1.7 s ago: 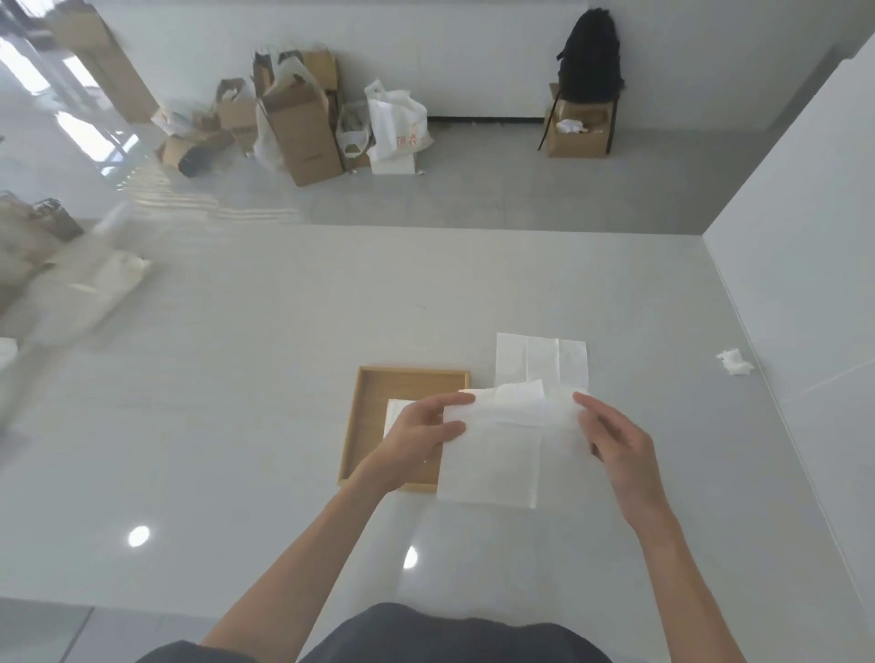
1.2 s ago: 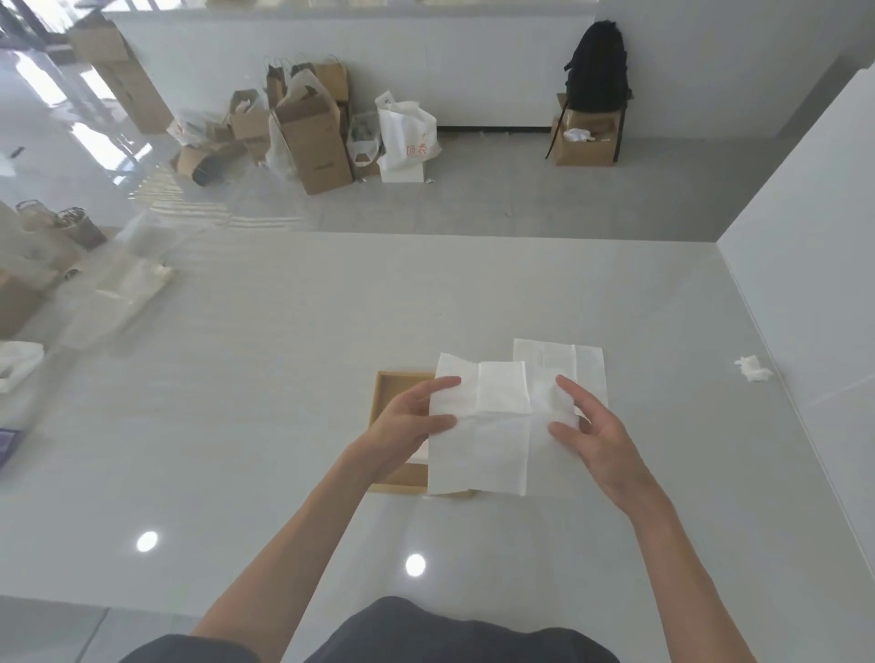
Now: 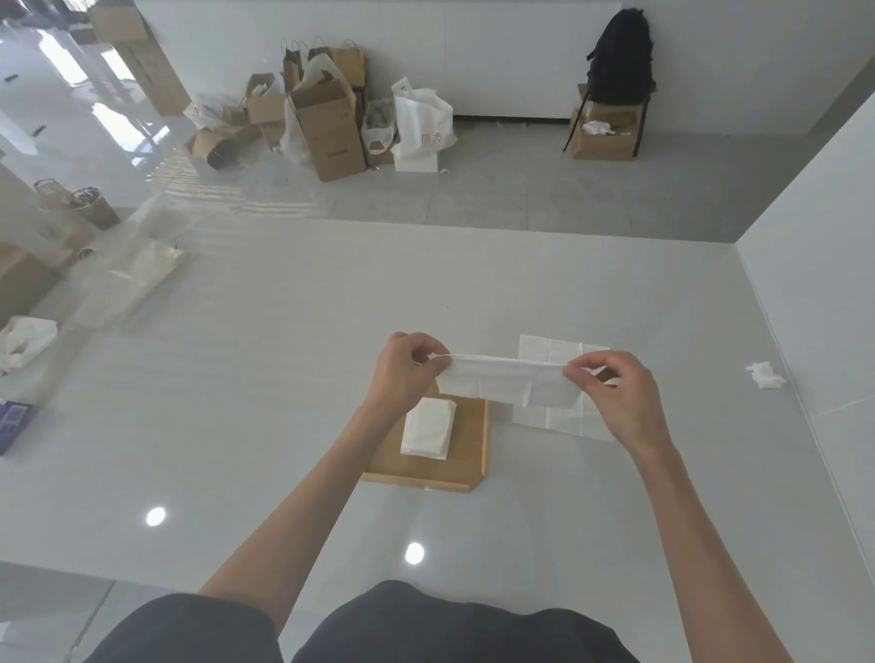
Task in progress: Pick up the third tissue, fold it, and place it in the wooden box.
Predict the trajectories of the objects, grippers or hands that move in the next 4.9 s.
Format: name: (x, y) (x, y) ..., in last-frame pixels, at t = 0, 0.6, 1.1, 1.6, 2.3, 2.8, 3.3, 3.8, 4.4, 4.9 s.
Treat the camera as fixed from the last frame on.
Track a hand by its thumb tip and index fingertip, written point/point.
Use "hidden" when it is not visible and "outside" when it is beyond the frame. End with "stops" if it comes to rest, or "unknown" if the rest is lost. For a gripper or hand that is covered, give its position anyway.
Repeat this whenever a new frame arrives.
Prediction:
white paper tissue: (509, 380) (519, 370) (495, 366) (485, 382) (484, 374) (487, 382) (481, 367) (484, 358) stops
left hand: (443, 358)/(446, 357) (500, 399)/(501, 351) (481, 359)/(492, 353) (455, 357)/(454, 338) (454, 356)/(459, 344) (453, 350)/(459, 353) (437, 319)/(443, 319) (460, 374)/(463, 333) (452, 378)/(465, 342) (451, 363)/(457, 345)
right hand: (568, 369)/(572, 368) (514, 346)/(507, 348) (552, 310)/(551, 294) (510, 362)/(509, 336) (518, 358)/(517, 341) (518, 355)/(513, 349) (508, 346)/(521, 311) (505, 364)/(503, 336) (513, 367)/(508, 349) (519, 363)/(510, 345)

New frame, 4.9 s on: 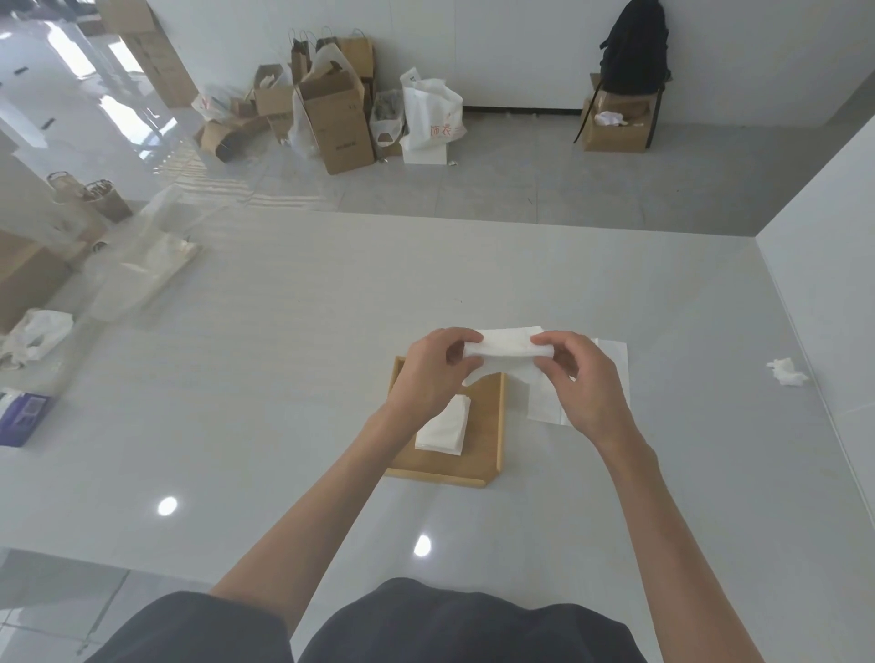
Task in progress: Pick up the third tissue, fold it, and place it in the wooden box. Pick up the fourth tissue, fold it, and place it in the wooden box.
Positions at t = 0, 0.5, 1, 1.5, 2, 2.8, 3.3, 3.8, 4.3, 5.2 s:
white paper tissue: (507, 349) (510, 356) (503, 343) (505, 375) (451, 429) (445, 423) stops
white paper tissue: (555, 396) (555, 396) (555, 396) (555, 396) (555, 396) (555, 396) (555, 396) (555, 396) (555, 396) (632, 332)
left hand: (472, 359)/(478, 341) (477, 342)/(478, 344) (457, 357)/(478, 345) (476, 385)/(443, 356) (431, 418)/(430, 408) (424, 429)/(432, 402) (426, 428)/(425, 393) (425, 409)/(423, 398) (391, 423)/(379, 399) (543, 379)/(530, 361)
right hand: (542, 359)/(533, 341) (547, 339)/(536, 333) (544, 334)/(523, 363) (521, 365)/(517, 340) (467, 422)/(467, 415) (457, 434)/(455, 411) (448, 429)/(464, 403) (477, 405)/(482, 401) (569, 409)/(566, 401) (628, 394)/(624, 380)

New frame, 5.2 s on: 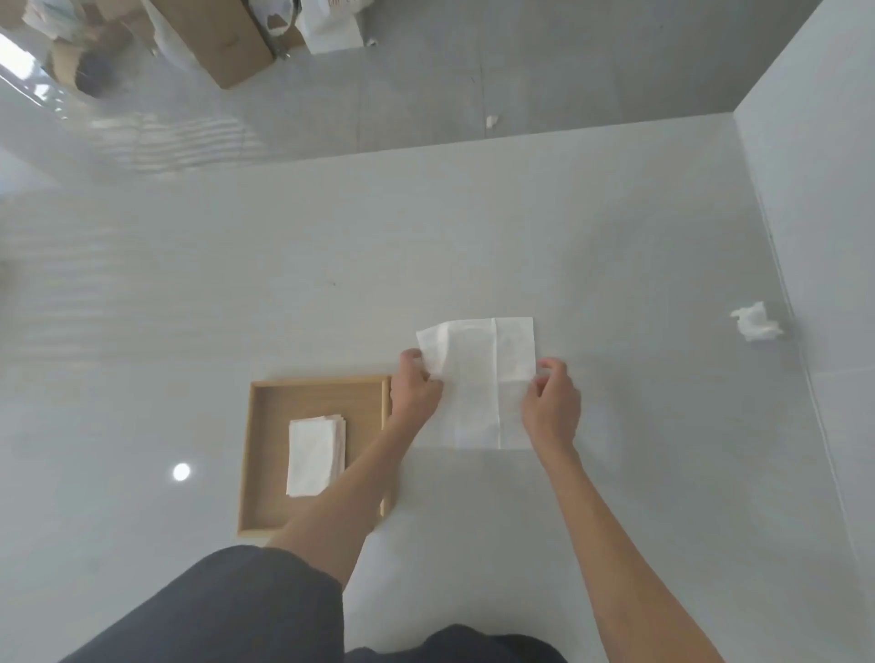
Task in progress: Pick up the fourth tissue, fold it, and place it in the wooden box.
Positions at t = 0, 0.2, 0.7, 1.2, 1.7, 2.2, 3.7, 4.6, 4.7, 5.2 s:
white paper tissue: (477, 384) (468, 392) (348, 509) (195, 524) (203, 519) (265, 456) (205, 509) (234, 496) (230, 498) (225, 493)
left hand: (435, 385)/(422, 358) (430, 397)/(407, 343) (271, 503)/(287, 475) (83, 551)/(74, 465) (84, 526)/(87, 490) (138, 451)/(147, 454) (138, 521)/(185, 489) (127, 468)/(132, 438) (125, 466)/(130, 436) (127, 469)/(128, 446)
right hand: (543, 388)/(541, 367) (522, 395)/(533, 364) (406, 498)/(395, 460) (260, 554)/(227, 501) (254, 505)/(233, 499) (325, 450)/(315, 448) (178, 498)/(231, 386) (249, 460)/(247, 436) stops

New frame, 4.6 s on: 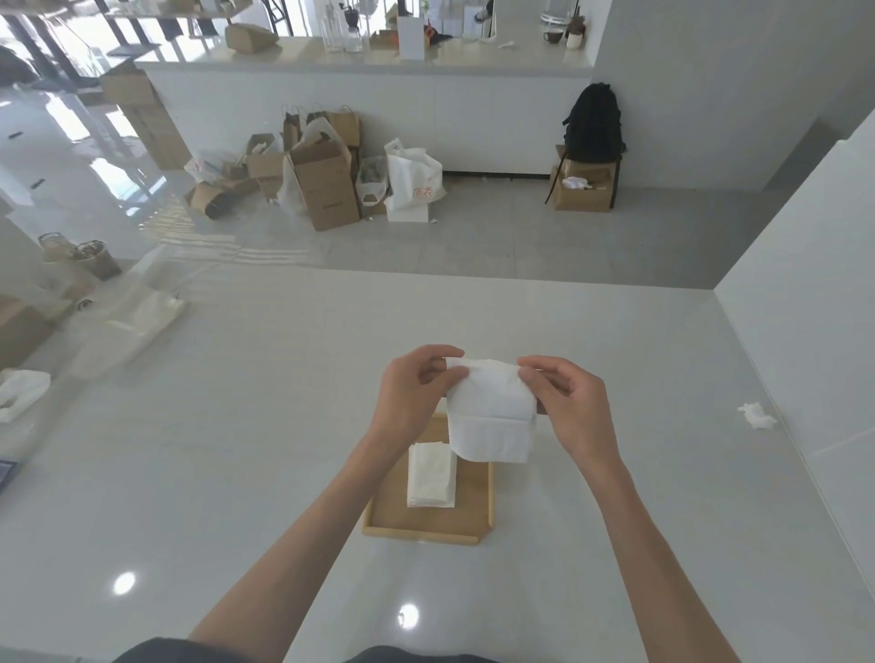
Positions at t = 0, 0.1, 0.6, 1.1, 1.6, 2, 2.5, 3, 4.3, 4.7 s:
white paper tissue: (491, 407) (488, 408) (487, 404) (486, 408) (500, 401) (494, 390) (495, 380) (494, 370) (480, 404) (478, 402)
left hand: (459, 368)/(460, 356) (459, 367)/(459, 355) (459, 369)/(460, 358) (450, 364)/(455, 365) (470, 377)/(454, 332) (468, 389)/(470, 374) (457, 387)/(473, 367) (454, 382)/(465, 362) (445, 365)/(477, 387) (449, 380)/(471, 390)
right hand: (526, 372)/(522, 363) (528, 372)/(522, 363) (528, 373)/(524, 360) (525, 374)/(525, 371) (538, 350)/(542, 347) (510, 401)/(507, 375) (515, 390)/(509, 374) (526, 378)/(512, 365) (498, 389)/(487, 376) (502, 389)/(500, 371)

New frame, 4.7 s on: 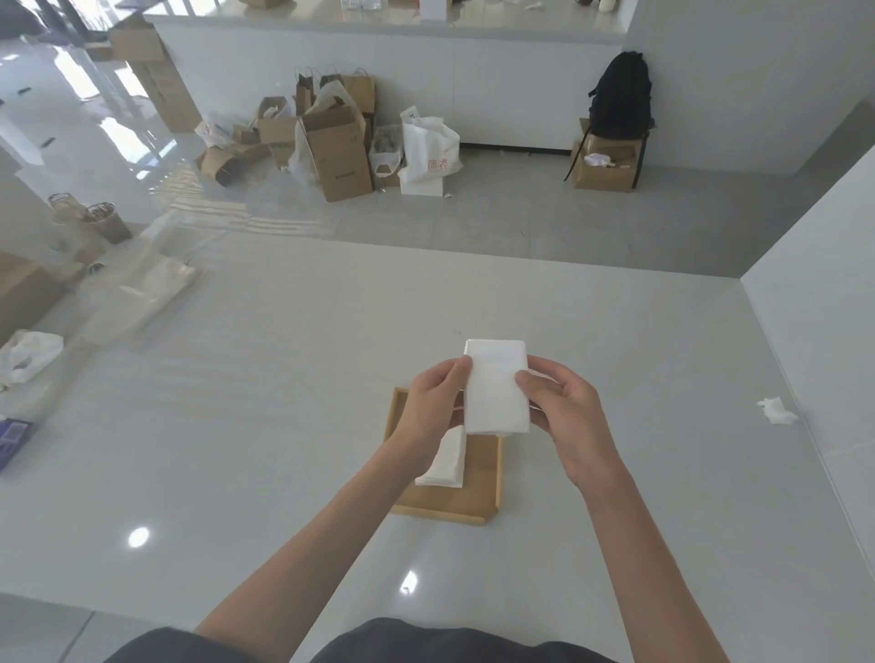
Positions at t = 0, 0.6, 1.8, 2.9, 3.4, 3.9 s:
white paper tissue: (496, 387) (499, 406) (443, 451) stops
left hand: (468, 362)/(489, 374) (476, 407)/(487, 383) (420, 473)/(425, 425) (429, 454)/(426, 426) (432, 472)/(428, 436) (432, 441)/(417, 421)
right hand: (522, 374)/(520, 355) (526, 401)/(521, 366) (459, 479)/(457, 441) (452, 460)/(468, 435) (451, 469)/(467, 438) (475, 440)/(490, 435)

